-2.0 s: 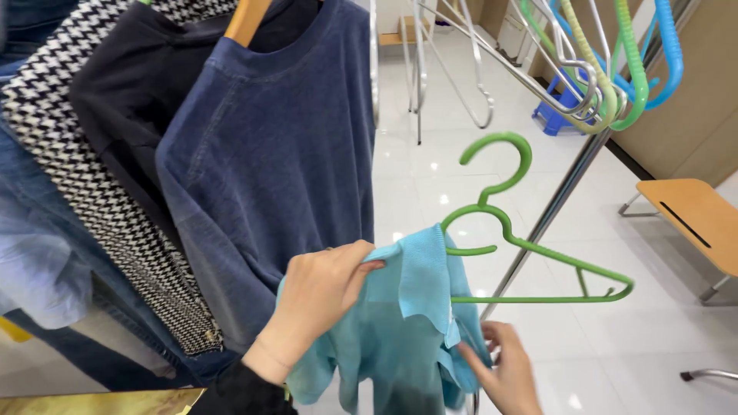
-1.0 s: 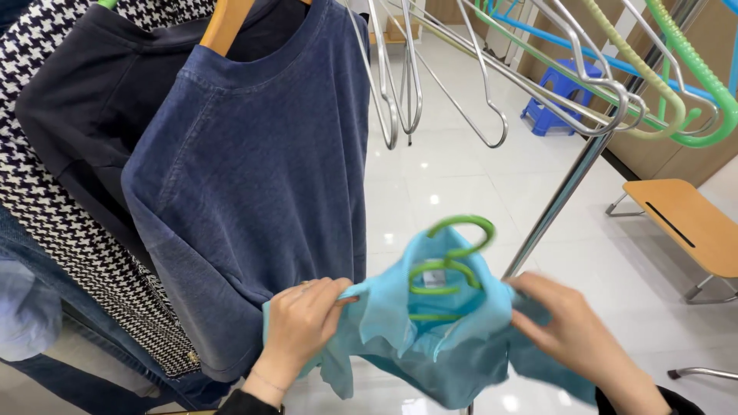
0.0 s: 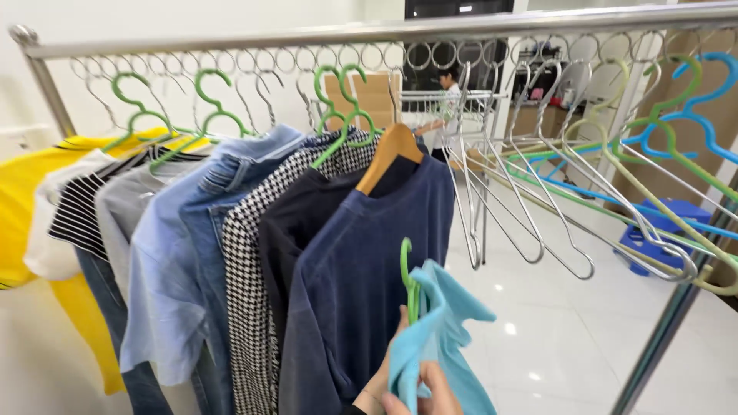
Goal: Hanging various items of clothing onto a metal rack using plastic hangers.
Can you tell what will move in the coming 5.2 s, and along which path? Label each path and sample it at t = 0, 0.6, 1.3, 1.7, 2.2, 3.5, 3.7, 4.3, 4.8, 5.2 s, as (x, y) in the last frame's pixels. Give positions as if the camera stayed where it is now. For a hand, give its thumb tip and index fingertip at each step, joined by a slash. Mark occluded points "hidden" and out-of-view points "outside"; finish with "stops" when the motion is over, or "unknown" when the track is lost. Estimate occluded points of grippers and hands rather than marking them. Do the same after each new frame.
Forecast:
turquoise polo shirt: (438, 352) (409, 237) (425, 258) (422, 282) stops
green plastic hanger: (411, 288) (425, 109) (435, 114) hidden hidden hidden hidden hidden hidden hidden
left hand: (410, 314)/(433, 333) (387, 284)/(416, 294) (403, 322)/(412, 299) outside unknown

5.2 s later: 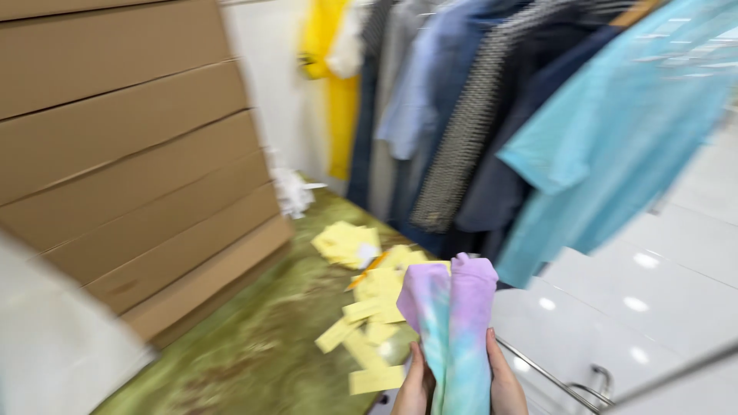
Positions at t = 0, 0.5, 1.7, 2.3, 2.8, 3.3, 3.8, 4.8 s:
pastel tie-dye shirt: (452, 334) (649, 340) (663, 382) (690, 366) (612, 339) (707, 361) (728, 357) outside
left hand: (417, 347)/(441, 337) (633, 344)/(631, 354) (523, 288)/(515, 303) (670, 365)/(695, 361) (576, 330)/(582, 331) (686, 374)/(620, 309) (670, 265)/(676, 274) outside
right hand: (489, 328)/(469, 332) (668, 360)/(617, 361) outside outside/(704, 399) outside (688, 323)/(668, 291) (705, 410)/(710, 387) outside/(732, 339)

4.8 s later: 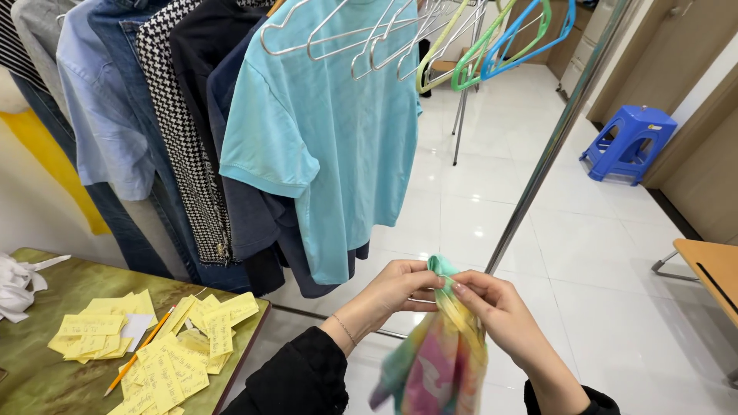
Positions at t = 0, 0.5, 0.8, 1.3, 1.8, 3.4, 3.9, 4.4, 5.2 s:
pastel tie-dye shirt: (438, 352) (420, 310) (408, 277) (324, 209) (292, 170) (351, 242) (410, 304) (416, 331) (376, 293)
silver wire hanger: (306, 25) (306, 25) (306, 25) (306, 25) (344, 19) (441, 303) (496, 311) (570, 322) (483, 241)
left hand: (444, 282)/(447, 285) (416, 232)/(410, 233) (377, 199)/(383, 215) (284, 146)/(305, 117) (280, 126)/(299, 107) (386, 255)/(400, 244) (446, 255)/(414, 239) (486, 268)/(440, 253) (405, 216)/(365, 219)
right hand: (454, 284)/(440, 291) (445, 237)/(439, 244) (423, 226)/(439, 224) (364, 177)/(365, 168) (333, 21)/(362, 17) (456, 370)/(450, 333) (596, 384)/(528, 343) (496, 377)/(519, 355) (476, 346)/(477, 328)

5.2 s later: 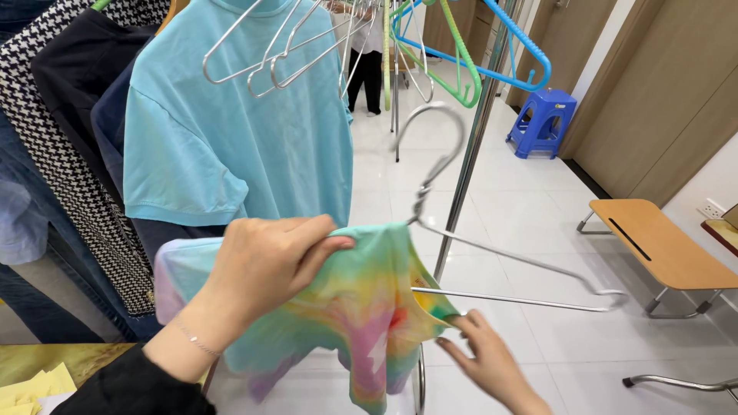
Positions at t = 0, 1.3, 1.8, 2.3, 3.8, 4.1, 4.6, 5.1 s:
pastel tie-dye shirt: (334, 317) (339, 262) (346, 186) (309, 102) (284, 136) stops
silver wire hanger: (421, 259) (389, 241) (348, 178) (300, 40) hidden hidden hidden hidden
left hand: (348, 241)/(308, 250) (289, 150)/(247, 131) (276, 128)/(245, 105) (256, 103)/(242, 61) (89, 337)/(148, 295) outside unknown
right hand: (440, 341)/(438, 323) (413, 295)/(416, 285) (324, 221)/(330, 213) (296, 130)/(275, 131) (261, 260)/(255, 256) (109, 372)/(97, 372) outside unknown

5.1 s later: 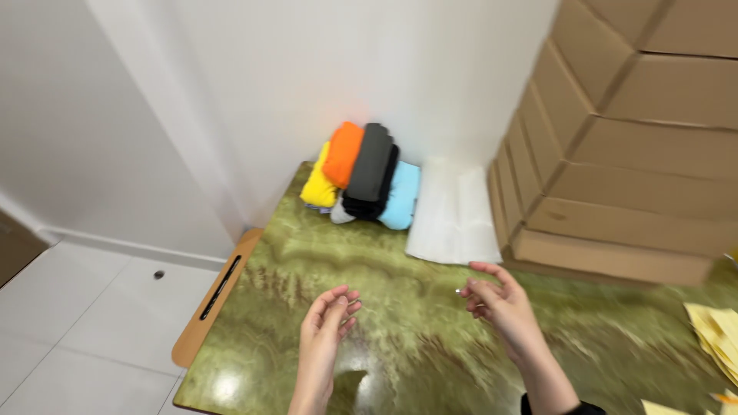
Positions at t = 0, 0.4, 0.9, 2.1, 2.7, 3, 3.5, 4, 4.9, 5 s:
dark grey shirt: (369, 165) (369, 165) (380, 164) outside outside outside hidden outside hidden hidden
left hand: (343, 300)/(347, 289) (333, 281)/(336, 276) (359, 283)/(362, 278) outside outside outside unknown
right hand: (471, 282)/(469, 268) (367, 189)/(386, 202) (373, 175)/(373, 178) outside unknown

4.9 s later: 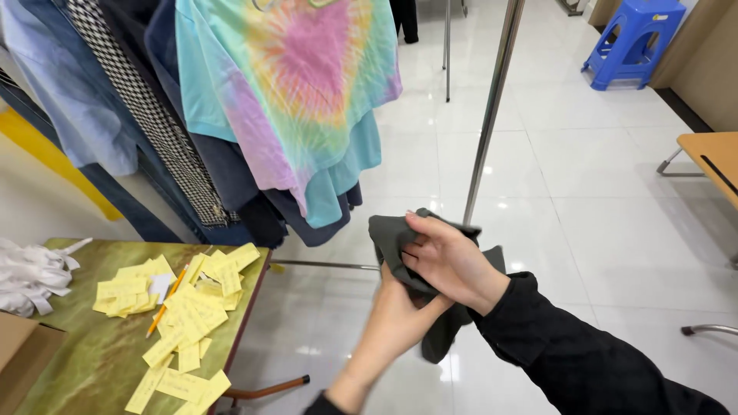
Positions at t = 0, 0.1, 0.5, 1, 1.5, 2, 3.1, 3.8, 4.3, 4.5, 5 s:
dark grey shirt: (436, 282) (444, 289) (422, 257) (410, 262) (444, 317) (398, 268) (276, 127) (341, 219) (346, 261) (375, 248) (405, 299)
silver wire hanger: hidden hidden hidden hidden hidden hidden outside (372, 39) (449, 262) (440, 248) (505, 281)
left hand: (446, 295)/(407, 248) (432, 265)/(409, 232) (368, 202)/(371, 179) (361, 180)/(373, 150) (338, 243)/(363, 221) (315, 227)/(308, 197) (252, 100)/(269, 83) (329, 182)/(352, 174) (328, 185)/(350, 164) (404, 218)/(425, 205) (409, 210)/(383, 210)
right hand: (413, 217)/(407, 225) (391, 220)/(393, 237) (441, 162)/(440, 182) (442, 233)/(444, 223) (490, 261)/(504, 249) (450, 236)/(487, 225) outside (381, 71)/(384, 30) (504, 298)/(486, 263) (463, 271)/(454, 238) (560, 269)/(484, 271)

